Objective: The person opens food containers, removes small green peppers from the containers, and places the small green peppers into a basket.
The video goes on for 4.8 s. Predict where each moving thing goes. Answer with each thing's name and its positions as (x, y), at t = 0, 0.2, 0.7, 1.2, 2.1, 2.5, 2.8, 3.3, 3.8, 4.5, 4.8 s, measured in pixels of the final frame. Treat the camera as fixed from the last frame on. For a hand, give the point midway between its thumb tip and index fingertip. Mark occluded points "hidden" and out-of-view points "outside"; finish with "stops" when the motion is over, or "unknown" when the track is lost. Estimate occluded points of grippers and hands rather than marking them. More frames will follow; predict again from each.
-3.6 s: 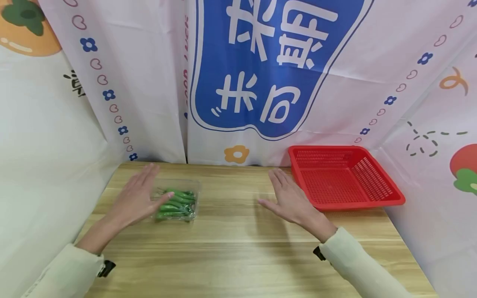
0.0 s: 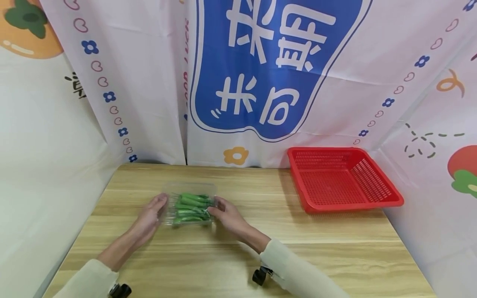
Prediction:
clear plastic clamshell container: (189, 205) (198, 206) (212, 208) (220, 212) stops
left hand: (159, 195) (166, 197) (182, 200) (190, 203) (192, 204) (184, 207) (184, 214) (188, 225) (192, 231) stops
right hand: (205, 201) (212, 202) (227, 205) (235, 208) (241, 206) (240, 202) (232, 204) (216, 214) (204, 222) (196, 228) (194, 228)

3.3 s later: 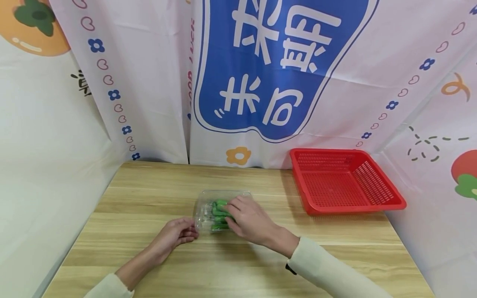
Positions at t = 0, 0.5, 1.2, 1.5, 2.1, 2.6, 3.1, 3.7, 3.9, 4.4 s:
right hand: (218, 213) (206, 221) (198, 227) (196, 227) (195, 230) (192, 230) (193, 229) stops

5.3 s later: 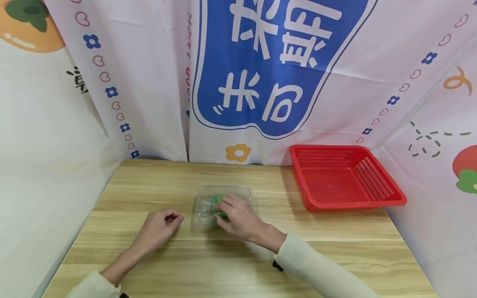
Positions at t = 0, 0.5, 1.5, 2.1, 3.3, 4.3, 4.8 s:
left hand: (176, 218) (177, 196) (218, 207) (238, 216) (244, 222) (241, 219) (240, 220)
right hand: (208, 212) (231, 201) (249, 214) (247, 225) (244, 230) stops

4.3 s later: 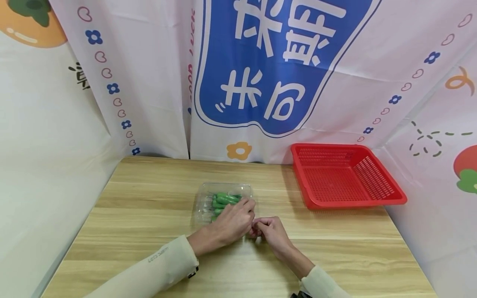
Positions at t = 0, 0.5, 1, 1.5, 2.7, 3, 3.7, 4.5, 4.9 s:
left hand: (242, 217) (242, 218) (244, 214) (244, 217) (225, 202) (219, 196) (205, 172) (197, 161) (196, 163)

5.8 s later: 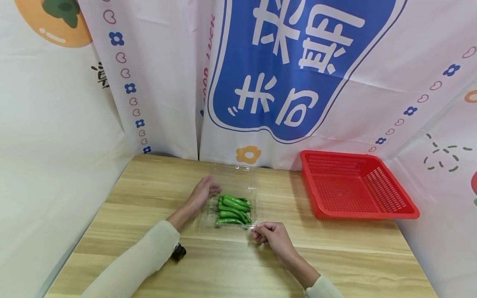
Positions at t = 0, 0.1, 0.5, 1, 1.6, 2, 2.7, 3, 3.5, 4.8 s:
left hand: (206, 176) (206, 177) (204, 181) (204, 186) (204, 190) (204, 193) stops
right hand: (247, 229) (247, 228) (250, 227) (259, 214) (245, 208) (235, 208) (223, 216) (222, 217) (222, 216) (219, 215)

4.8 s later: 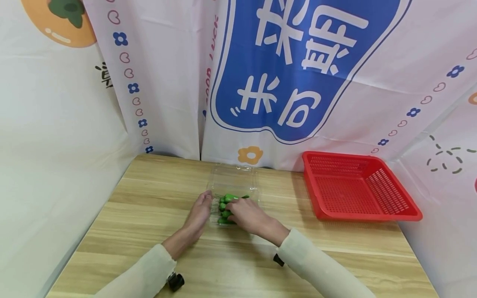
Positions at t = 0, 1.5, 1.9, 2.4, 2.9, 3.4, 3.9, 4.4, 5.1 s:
small green pepper: (225, 207) (245, 192) (259, 185) (281, 177) (301, 167) (317, 166) (326, 170) (328, 176) (325, 182)
right hand: (221, 214) (236, 195) (249, 187) (270, 179) (288, 169) (307, 163) (317, 167) (316, 172) (312, 177)

